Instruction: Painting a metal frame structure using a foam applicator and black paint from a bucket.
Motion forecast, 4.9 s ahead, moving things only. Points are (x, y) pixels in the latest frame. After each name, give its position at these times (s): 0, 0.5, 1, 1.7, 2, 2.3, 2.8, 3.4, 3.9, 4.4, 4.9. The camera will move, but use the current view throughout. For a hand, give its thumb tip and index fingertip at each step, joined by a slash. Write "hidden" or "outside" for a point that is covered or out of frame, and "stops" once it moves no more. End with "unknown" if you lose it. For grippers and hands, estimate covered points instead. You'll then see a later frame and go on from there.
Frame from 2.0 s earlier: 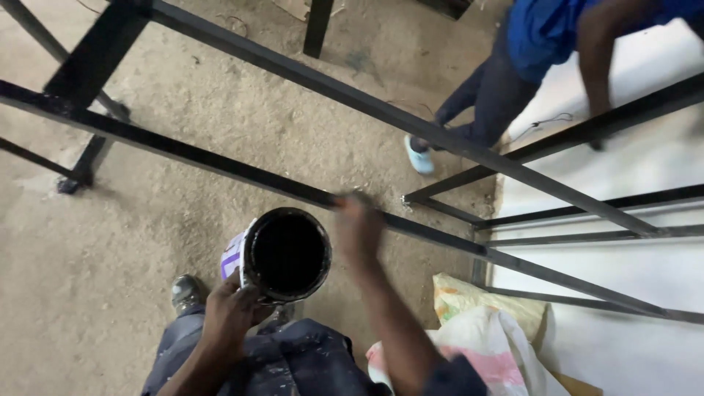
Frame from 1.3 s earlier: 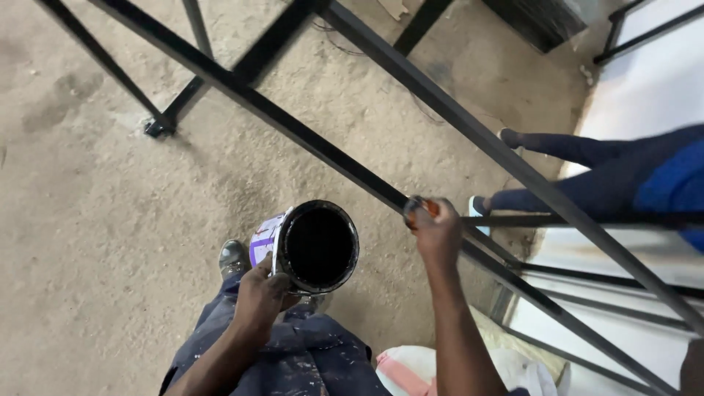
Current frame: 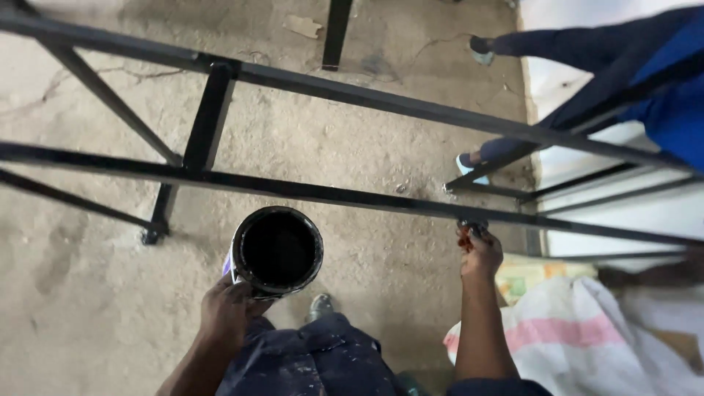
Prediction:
white and purple paint bucket: (275, 252) (196, 252) (193, 252) (189, 254) (261, 251) (302, 256) (346, 260) (360, 270) (375, 276) (382, 275) (390, 276)
paint-soaked orange foam applicator: (471, 230) (289, 204) (395, 215) (195, 160) (395, 192) (505, 207) (417, 193) (392, 268) (387, 274) (399, 278) hidden
left hand: (266, 297)/(256, 289) (163, 299)/(158, 285) (157, 290)/(139, 285) (170, 296)/(161, 287) (228, 294)/(217, 284) (273, 298)/(271, 288) (322, 291)/(324, 277) (337, 290)/(326, 268) (352, 299)/(344, 266) (361, 297)/(354, 266) (365, 299)/(358, 265)
right hand: (467, 231)/(471, 231) (283, 201)/(294, 206) (393, 222)/(401, 220) (191, 170)/(186, 164) (389, 195)/(389, 191) (493, 211)/(498, 206) (413, 199)/(407, 197) (407, 265)/(392, 260) (395, 256)/(390, 247) (395, 273)/(407, 247) (394, 276)/(394, 267)

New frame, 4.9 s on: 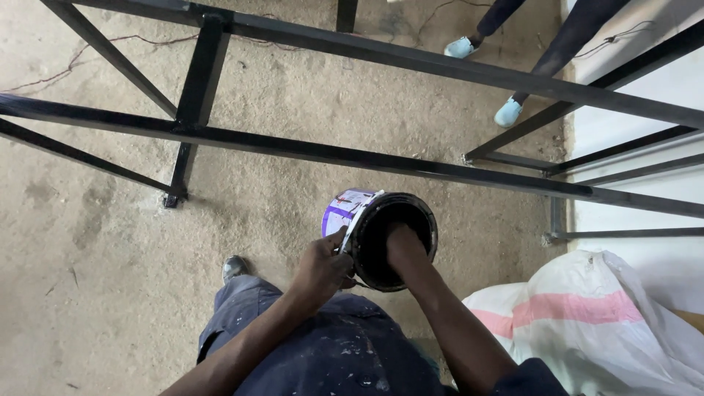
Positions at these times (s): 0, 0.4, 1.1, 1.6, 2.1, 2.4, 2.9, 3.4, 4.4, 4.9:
white and purple paint bucket: (378, 239) (381, 243) (378, 246) (377, 243) (378, 243) (381, 244) (379, 253) (362, 260) (466, 223) (472, 213)
paint-soaked orange foam applicator: hidden hidden (395, 251) (378, 251) (391, 253) (397, 253) (385, 270) (365, 272) (532, 183) (634, 197)
left hand: (350, 260)/(348, 227) (354, 265)/(353, 231) (356, 267)/(352, 236) (356, 265)/(349, 232) (357, 267)/(351, 233) (358, 267)/(353, 233) (354, 278)/(369, 253) (328, 286)/(346, 268) (447, 241)/(445, 225) (456, 229)/(448, 218)
right hand: (392, 242)/(393, 233) (390, 245)/(392, 247) (397, 244)/(394, 237) (380, 253)/(375, 252) (395, 240)/(383, 244) (395, 245)/(384, 247) (391, 258)/(379, 256) (369, 265)/(369, 268) (532, 188)/(537, 178) (626, 192)/(632, 196)

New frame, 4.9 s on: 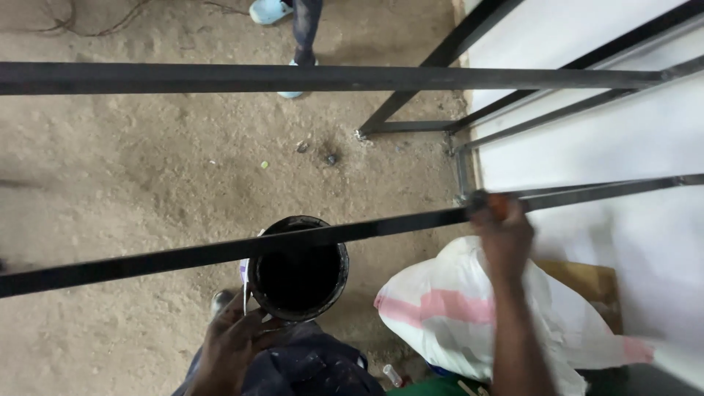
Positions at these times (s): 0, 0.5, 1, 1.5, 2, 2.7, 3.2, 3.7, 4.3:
white and purple paint bucket: (296, 271) (274, 272) (353, 259) (299, 254) (243, 259) (205, 266) (182, 260) (110, 265) (145, 274)
paint-soaked orange foam applicator: (486, 206) (237, 244) (510, 193) (320, 218) (149, 248) (163, 246) (145, 244) (42, 259) (137, 246)
left hand: (266, 308)/(267, 282) (249, 313)/(252, 304) (330, 296)/(328, 275) (286, 314)/(286, 280) (227, 314)/(231, 303) (204, 320)/(200, 310) (172, 326)/(166, 317) (96, 332)/(100, 308) (137, 344)/(134, 302)
right hand: (476, 203)/(486, 203) (253, 255)/(244, 239) (509, 191)/(502, 194) (312, 217)/(321, 225) (184, 234)/(156, 256) (174, 239)/(156, 249) (140, 239)/(145, 252) (27, 253)/(46, 261) (160, 226)/(145, 237)

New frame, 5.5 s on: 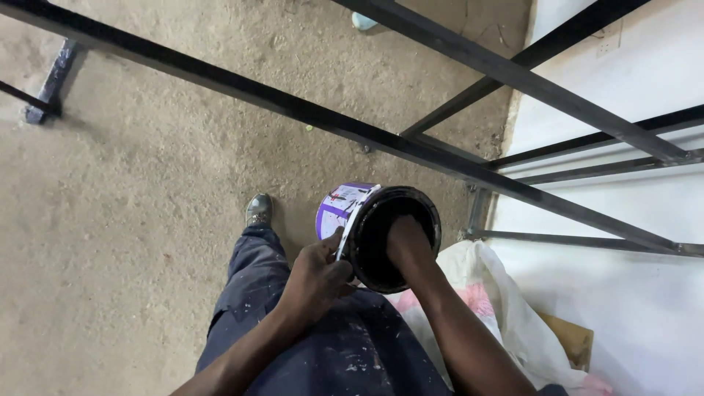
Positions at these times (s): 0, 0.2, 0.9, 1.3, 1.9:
white and purple paint bucket: (380, 235) (381, 240) (386, 251) (390, 254) (391, 257)
paint-soaked orange foam applicator: hidden hidden (392, 252) (382, 265) (382, 272)
left hand: (349, 271)/(353, 239) (348, 278)/(372, 241) (354, 286)/(375, 266) (359, 289)/(378, 265) (358, 291)/(369, 276)
right hand: (394, 238)/(396, 229) (393, 240)/(391, 238) (402, 244)/(400, 243) (387, 256)/(388, 261) (379, 271)/(370, 263)

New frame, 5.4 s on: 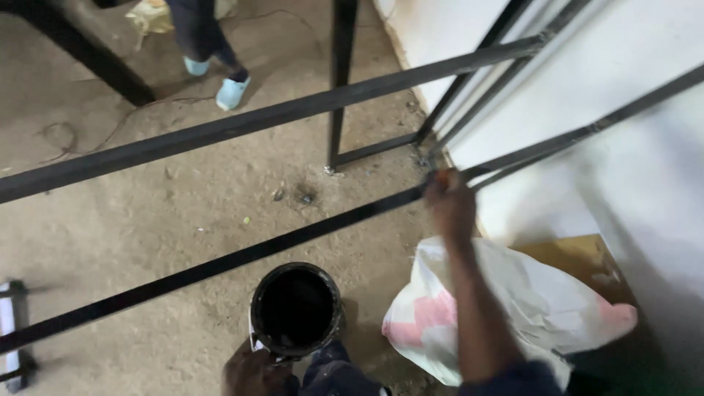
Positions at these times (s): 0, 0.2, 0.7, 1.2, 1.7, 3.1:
white and purple paint bucket: (295, 309) (264, 331) (284, 314) (385, 253) (418, 235) (423, 242)
paint-soaked orange foam applicator: (438, 179) (251, 243) (358, 205) (552, 138) (582, 130) (407, 182)
left hand: (276, 348)/(274, 333) (263, 377)/(271, 376) (261, 356)/(266, 329) (379, 297)/(365, 297) (413, 278)/(402, 267) (407, 278)/(396, 264)
right hand: (434, 183)/(435, 181) (255, 262)/(251, 243) (361, 218)/(351, 206) (539, 147)/(538, 137) (584, 143)/(574, 129) (422, 207)/(410, 188)

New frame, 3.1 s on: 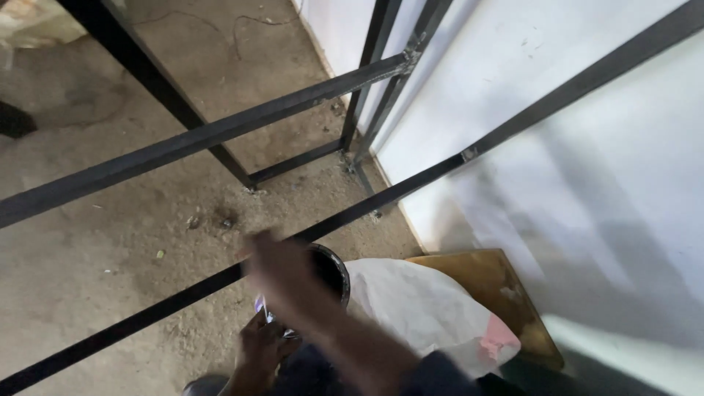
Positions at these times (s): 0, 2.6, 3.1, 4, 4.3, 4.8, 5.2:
white and purple paint bucket: (312, 284) (315, 273) (269, 281) (233, 334) (199, 379) outside outside
paint-soaked orange foam applicator: (253, 244) (494, 141) (338, 230) (187, 342) outside outside outside
left hand: (291, 330)/(282, 313) (287, 308)/(283, 279) (251, 328)/(247, 323) (206, 385)/(206, 364) outside outside outside
right hand: (270, 271)/(260, 248) (487, 159)/(497, 146) (341, 231)/(343, 237) (185, 351)/(187, 330) outside outside outside

